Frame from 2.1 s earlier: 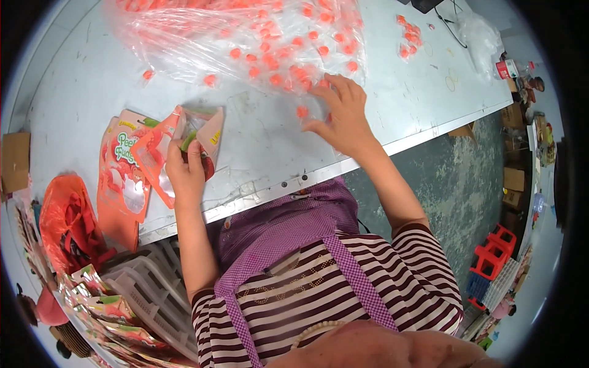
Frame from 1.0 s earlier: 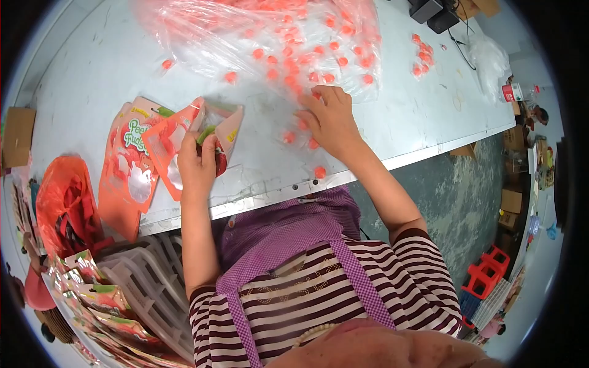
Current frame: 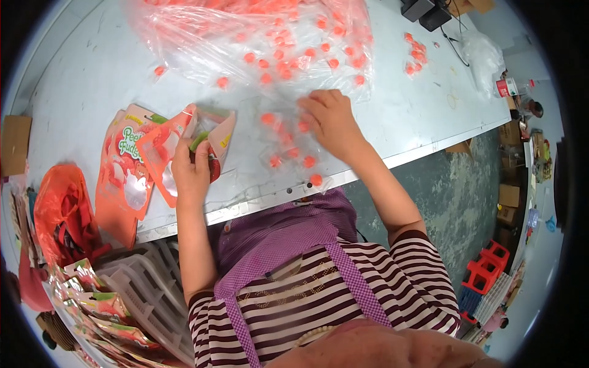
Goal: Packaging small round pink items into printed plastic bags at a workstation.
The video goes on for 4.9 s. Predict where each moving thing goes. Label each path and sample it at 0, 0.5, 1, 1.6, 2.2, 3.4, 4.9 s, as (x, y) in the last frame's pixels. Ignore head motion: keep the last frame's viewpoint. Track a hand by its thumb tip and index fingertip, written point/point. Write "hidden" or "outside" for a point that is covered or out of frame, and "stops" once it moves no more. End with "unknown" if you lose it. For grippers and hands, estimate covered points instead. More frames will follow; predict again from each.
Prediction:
bunch of wrapped pink candies: hidden hidden hidden (309, 70) (301, 74) (295, 100) (314, 110)
right hand: (306, 118)/(301, 103) (328, 79)/(334, 61) (308, 104)/(306, 84) (317, 77)/(312, 58) (304, 94)/(297, 73) (292, 123)/(277, 103) (301, 115)/(306, 110)

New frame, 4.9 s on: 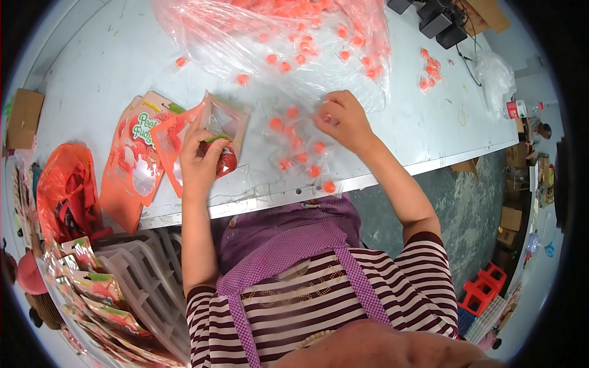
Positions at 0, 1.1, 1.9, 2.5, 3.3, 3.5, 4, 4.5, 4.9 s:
printed orange candy pouch: (195, 141) (214, 133) (225, 157) (221, 146) (221, 149) (228, 142) (224, 143) (222, 147) (226, 159)
bunch of wrapped pink candies: (300, 149) (300, 149) (300, 149) (300, 149) (281, 150) (303, 146) (284, 101) (256, 122) (253, 132)
bunch of wrapped pink candies: (329, 116) (254, 113) hidden hidden hidden hidden hidden hidden hidden
left hand: (221, 143)/(213, 142) (250, 141)/(247, 135) (228, 150)/(223, 148) (211, 147)/(206, 142) (218, 157)/(216, 155) (247, 145)/(247, 136) (252, 149)/(249, 142) (249, 146)/(247, 140) (252, 150)/(251, 146)
right hand: (316, 120)/(322, 115) (255, 94)/(247, 94) (227, 165)/(234, 156) (319, 204)/(310, 158) (284, 172)/(276, 150) (295, 154)/(297, 146) (270, 94)/(270, 92) (265, 99)/(255, 99) (242, 93)/(236, 92)

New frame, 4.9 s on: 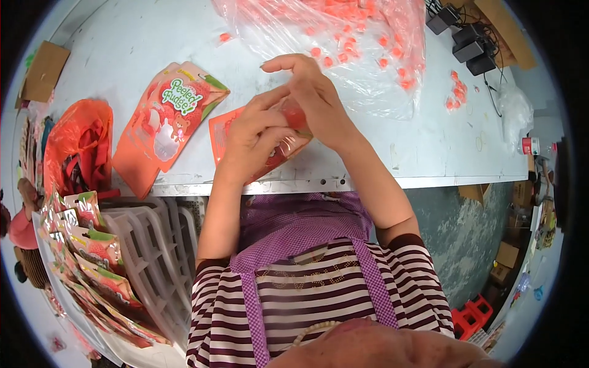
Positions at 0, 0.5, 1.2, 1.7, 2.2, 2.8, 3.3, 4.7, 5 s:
printed orange candy pouch: (260, 136) (261, 147) (265, 145) (284, 162) (306, 132) (310, 129) (302, 142) (316, 191) (320, 197)
left hand: (287, 132)/(288, 127) (262, 126)/(260, 123) (273, 153)/(271, 148) (248, 173)/(256, 177) (286, 167)/(248, 112) (263, 154)/(253, 136) (230, 146)/(227, 147) (297, 206)/(302, 190) (316, 211)/(315, 196)
right hand: (295, 73)/(284, 73) (292, 137)/(283, 112) (304, 146)/(305, 119) (341, 123)/(335, 92) (356, 108)/(355, 111) (371, 110)/(368, 115) (348, 134)/(352, 124) (347, 186)/(348, 181) (350, 191)/(346, 193)

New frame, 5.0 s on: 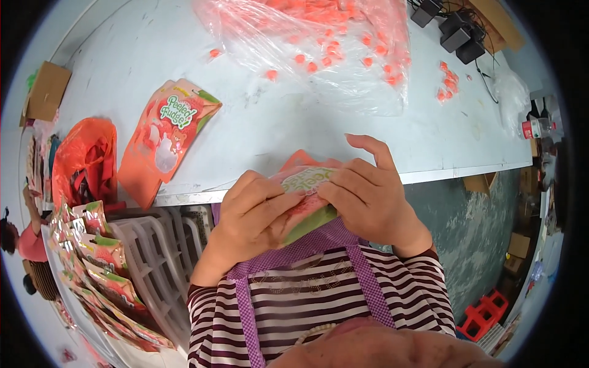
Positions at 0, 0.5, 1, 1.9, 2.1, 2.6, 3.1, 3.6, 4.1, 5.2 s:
printed orange candy pouch: (304, 195) (289, 207) (131, 311) hidden hidden hidden hidden hidden hidden hidden
printed orange candy pouch: (173, 127) (173, 127) (173, 127) (173, 127) (170, 126) (188, 137) (223, 141) (239, 133) (242, 139) (260, 139)
left hand: (302, 210)/(297, 195) (263, 223)/(252, 199) (163, 331)/(172, 320) (204, 312)/(155, 291) (202, 155)/(176, 130) (196, 155)/(195, 149) (265, 171)/(254, 162) (258, 159)/(250, 158) (274, 167)/(273, 152) (291, 142)/(279, 132)
right hand: (333, 188)/(328, 190) (329, 177)/(331, 165) (265, 135)/(246, 121) (312, 139)/(302, 127) (334, 148)/(331, 134) (301, 138)/(294, 131) (264, 156)/(270, 157) (293, 142)/(289, 131) (303, 146)/(292, 132) (335, 17)/(339, 5)

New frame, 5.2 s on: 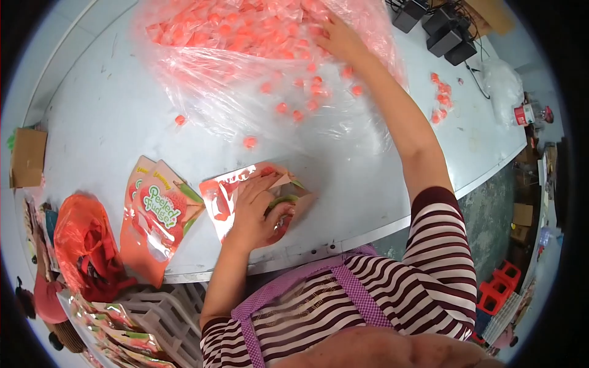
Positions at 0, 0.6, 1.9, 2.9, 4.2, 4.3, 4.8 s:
printed orange candy pouch: (253, 201) (256, 207) hidden (249, 217) (240, 216) (235, 210) (230, 208)
bunch of wrapped pink candies: (320, 37) (354, 132) hidden (351, 149) (324, 200) (312, 201) (302, 198)
left hand: (286, 207)/(272, 201) (278, 198)/(271, 190) (258, 171)/(242, 147) (262, 188)/(256, 188) (252, 185)/(248, 189) (243, 181)/(239, 184) (241, 178)/(236, 182)
right hand: (313, 37)/(315, 19) (353, 131)/(347, 112) (346, 170)/(361, 163) (368, 170)/(378, 158) (308, 195)/(316, 164) (296, 206)/(298, 178) (341, 180)/(343, 165)

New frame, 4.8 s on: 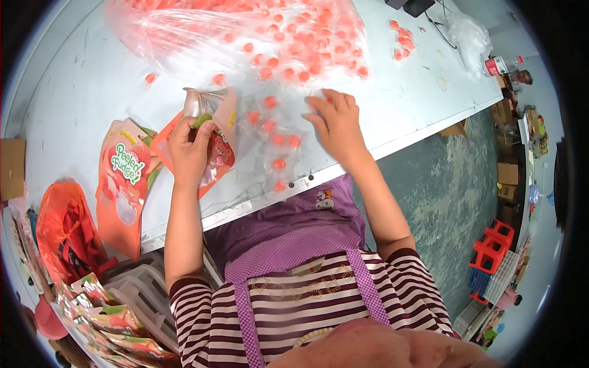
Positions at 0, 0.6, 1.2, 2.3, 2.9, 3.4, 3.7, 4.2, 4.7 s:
left hand: (210, 122)/(205, 128) (208, 121)/(206, 126) (207, 122)/(205, 126) (195, 119)/(195, 122) stops
right hand: (311, 115)/(310, 100) (297, 110)/(298, 89) (291, 92)/(288, 75) (251, 67)/(248, 53) (279, 104)/(270, 89) (307, 86)/(311, 71) (310, 109)/(308, 92) (303, 120)/(296, 92) (283, 209)/(267, 157)

